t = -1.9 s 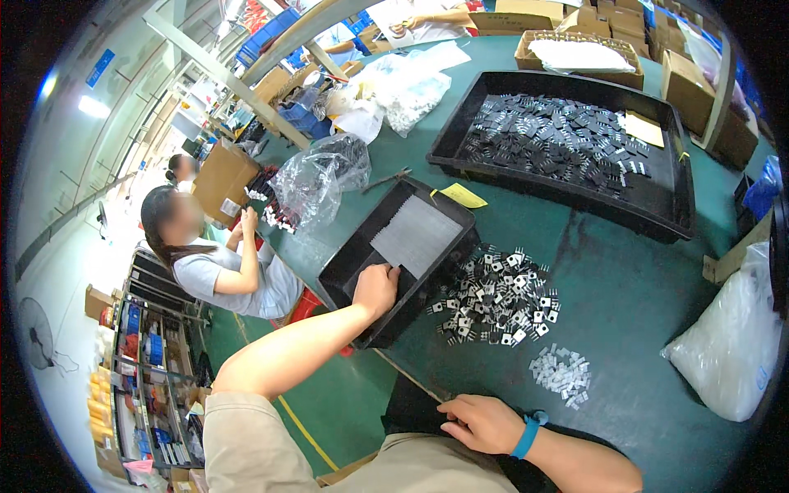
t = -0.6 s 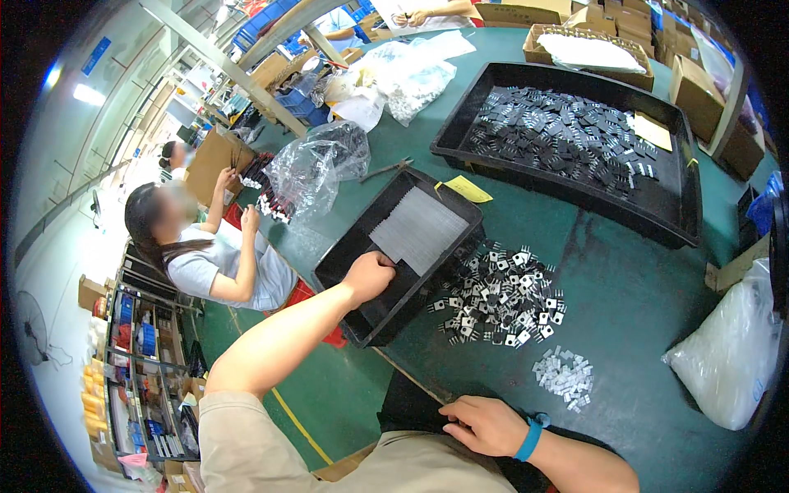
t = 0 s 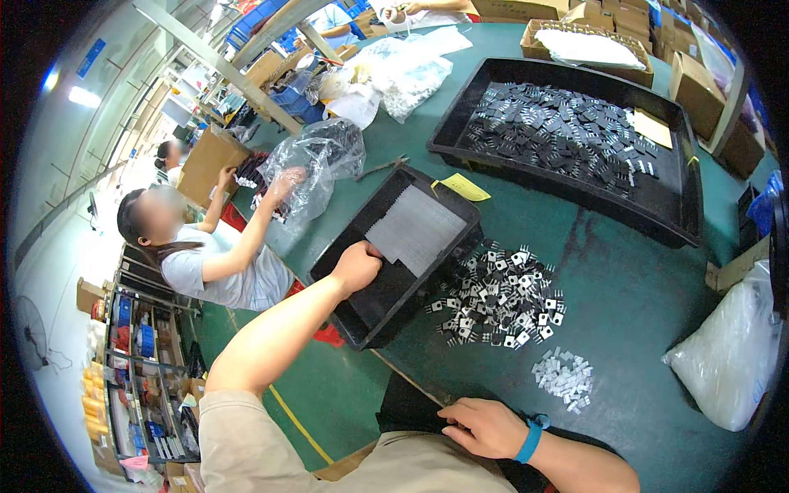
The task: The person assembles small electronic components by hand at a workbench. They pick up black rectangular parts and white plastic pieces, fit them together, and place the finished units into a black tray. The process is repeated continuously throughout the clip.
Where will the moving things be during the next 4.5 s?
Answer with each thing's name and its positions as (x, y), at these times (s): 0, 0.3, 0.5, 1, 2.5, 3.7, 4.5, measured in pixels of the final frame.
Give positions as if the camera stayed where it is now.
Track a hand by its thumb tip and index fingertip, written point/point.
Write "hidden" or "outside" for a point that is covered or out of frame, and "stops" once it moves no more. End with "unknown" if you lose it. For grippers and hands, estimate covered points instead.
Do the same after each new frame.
left hand: (375, 264)/(378, 261) (389, 270)/(382, 272) (393, 266)/(383, 273) (396, 268)/(385, 277) (395, 276)/(395, 278) (369, 261)/(376, 259) (470, 376)/(481, 365)
right hand: (446, 432)/(443, 416) (447, 432)/(443, 416) (447, 433)/(444, 417) (447, 433)/(444, 416) (447, 433)/(444, 417) (448, 432)/(445, 416) (558, 373)/(563, 360)

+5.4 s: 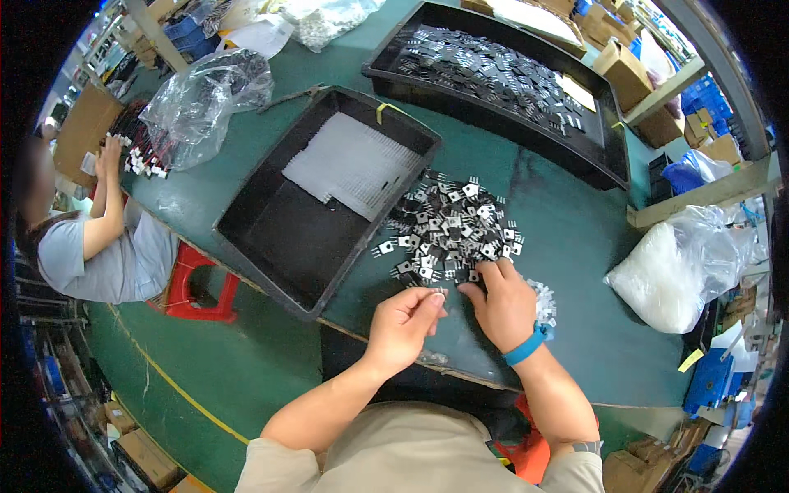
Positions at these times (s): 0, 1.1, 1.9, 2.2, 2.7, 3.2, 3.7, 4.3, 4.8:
stack of black transistors: (438, 292) (430, 304) (443, 310) (440, 310) (418, 295) (438, 304) (439, 311) (425, 304) (427, 299)
left hand: (437, 297)/(446, 295) (428, 317)/(431, 306) (440, 321)/(445, 309) (435, 321)/(437, 310) (418, 308)/(421, 303) (434, 315)/(438, 307) (439, 323)/(440, 316) (427, 317)/(427, 303) (428, 314)/(427, 305)
right hand: (471, 284)/(483, 277) (455, 298)/(460, 294) (450, 316)/(453, 314) (448, 318)/(450, 310) (448, 298)/(449, 287) (447, 316)/(452, 291) (452, 318)/(448, 305) (464, 293)/(449, 273) (452, 313)/(462, 306)

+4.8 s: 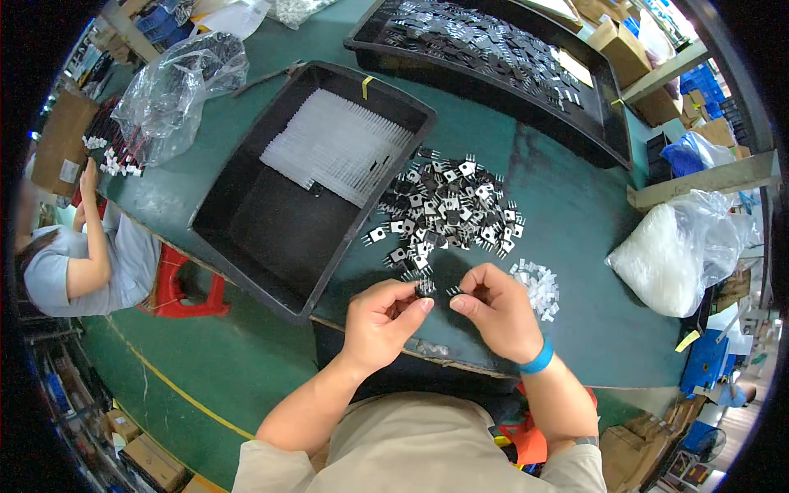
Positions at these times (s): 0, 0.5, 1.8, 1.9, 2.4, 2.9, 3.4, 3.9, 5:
stack of black transistors: (424, 288) (436, 303) (479, 325) (481, 327) (480, 327) (476, 325) (479, 323) hidden (479, 323)
left hand: (427, 305)/(425, 294) (436, 317)/(434, 302) (474, 339)/(479, 317) (474, 341)/(479, 318) (475, 342)/(478, 320) (470, 342)/(477, 317) (475, 336)/(478, 315) unknown
right hand: (452, 302)/(462, 294) (446, 312)/(450, 311) (499, 315)/(501, 307) (496, 318)/(496, 312) (497, 321)/(494, 314) (526, 303)/(522, 292) (526, 268)/(529, 260) (491, 319)/(496, 315) (526, 273)/(532, 263)

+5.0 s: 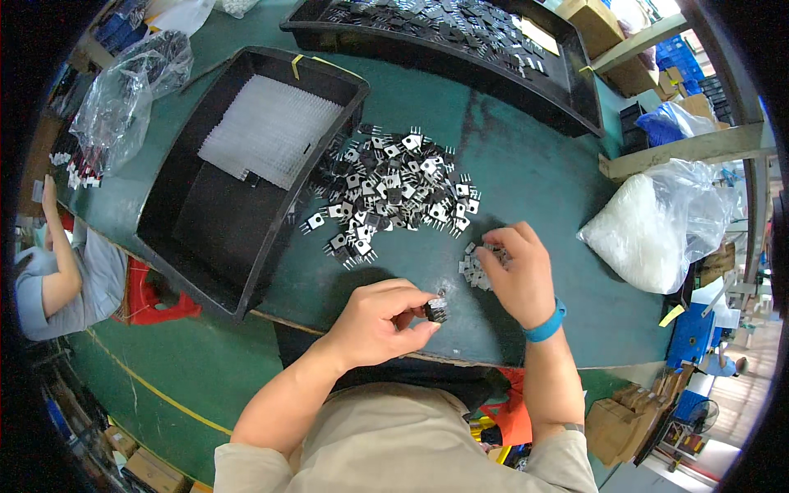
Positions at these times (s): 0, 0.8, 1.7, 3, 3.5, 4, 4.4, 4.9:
right hand: (487, 252)/(493, 241) (459, 287)/(472, 282) (450, 310)/(456, 307) (463, 268)/(468, 264) (461, 309)/(450, 301) (458, 309)/(457, 300) (458, 312)/(455, 303) (466, 313)/(455, 303)

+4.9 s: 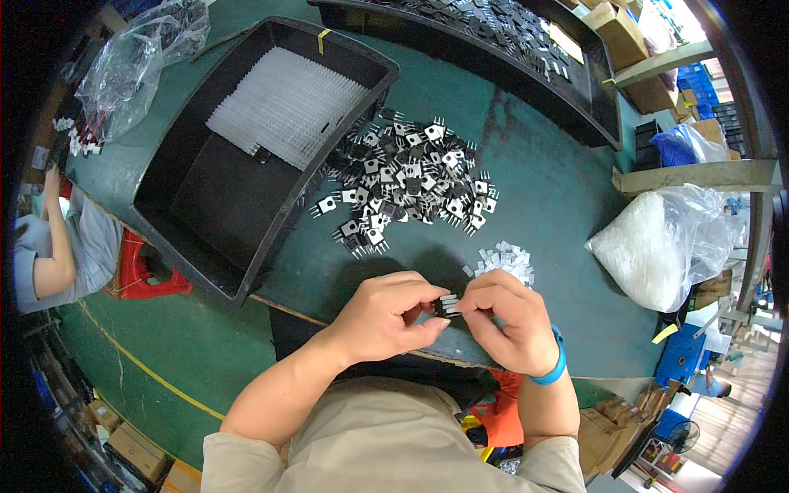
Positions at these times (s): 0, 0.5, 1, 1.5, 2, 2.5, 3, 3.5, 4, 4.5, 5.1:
stack of black transistors: (446, 306) (446, 307) (445, 306) (443, 305) (444, 290) (444, 293) (444, 294) (443, 292) (443, 297) (410, 319) (376, 338)
left hand: (440, 323)/(445, 296) (437, 325)/(445, 296) (439, 324)/(445, 296) (437, 324)/(440, 300) (442, 307)/(431, 297) (441, 313)/(435, 296) (443, 312)/(441, 293) (439, 310)/(441, 290) (433, 316)/(440, 279) (401, 339)/(403, 297) (371, 353)/(373, 322)
right hand: (475, 314)/(466, 303) (484, 315)/(472, 305) (475, 322)/(462, 312) (476, 318)/(464, 311) (472, 276)/(476, 272) (473, 302)/(478, 291) (472, 304)/(470, 286) (471, 319)/(466, 298) (448, 314)/(442, 272) (421, 334)/(406, 289) (396, 347)/(373, 294)

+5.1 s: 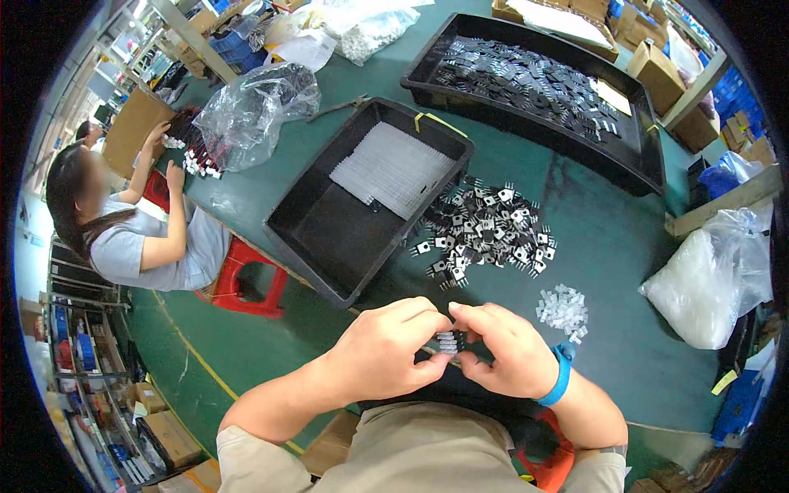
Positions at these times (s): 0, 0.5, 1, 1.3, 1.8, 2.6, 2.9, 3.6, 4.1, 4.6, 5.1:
stack of black transistors: (449, 341) (353, 220) (365, 216) (367, 216) (367, 214) stops
left hand: (443, 355)/(448, 328) (353, 231)/(345, 220) (370, 224)/(357, 218) (372, 225)/(358, 218) (373, 224)/(356, 210) (373, 223)/(358, 208) (371, 221)/(353, 205) (375, 218)/(353, 227) (377, 222)/(358, 232) (366, 227)/(365, 227) (360, 224)/(363, 223)
right hand: (463, 356)/(450, 303) (456, 378)/(444, 346) (449, 384)/(440, 367) stops

